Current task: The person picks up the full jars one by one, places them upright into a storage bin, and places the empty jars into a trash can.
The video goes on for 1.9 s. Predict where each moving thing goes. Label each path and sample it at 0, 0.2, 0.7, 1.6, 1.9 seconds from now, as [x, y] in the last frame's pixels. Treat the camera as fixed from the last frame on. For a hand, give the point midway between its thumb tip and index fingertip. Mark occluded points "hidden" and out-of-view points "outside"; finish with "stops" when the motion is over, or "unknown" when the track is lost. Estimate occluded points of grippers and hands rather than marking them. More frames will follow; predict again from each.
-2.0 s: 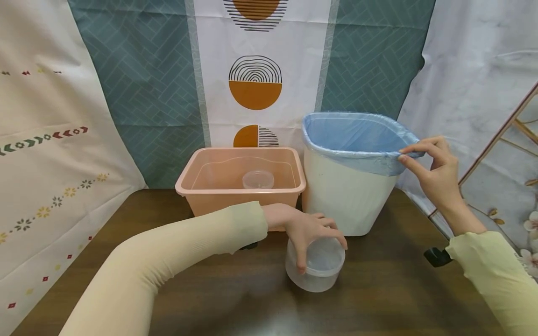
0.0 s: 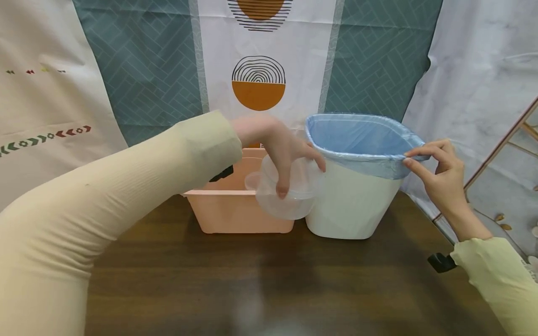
clear round plastic jar: [289, 186] [282, 173] [275, 142] [321, 98] [339, 104]
left hand: [302, 185] [295, 173] [290, 139] [335, 95] [351, 101]

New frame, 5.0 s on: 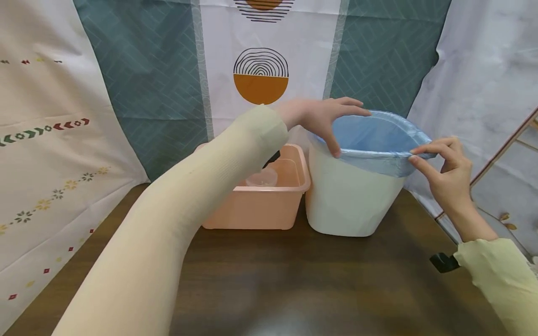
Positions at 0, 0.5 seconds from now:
left hand: [354, 132] [331, 137]

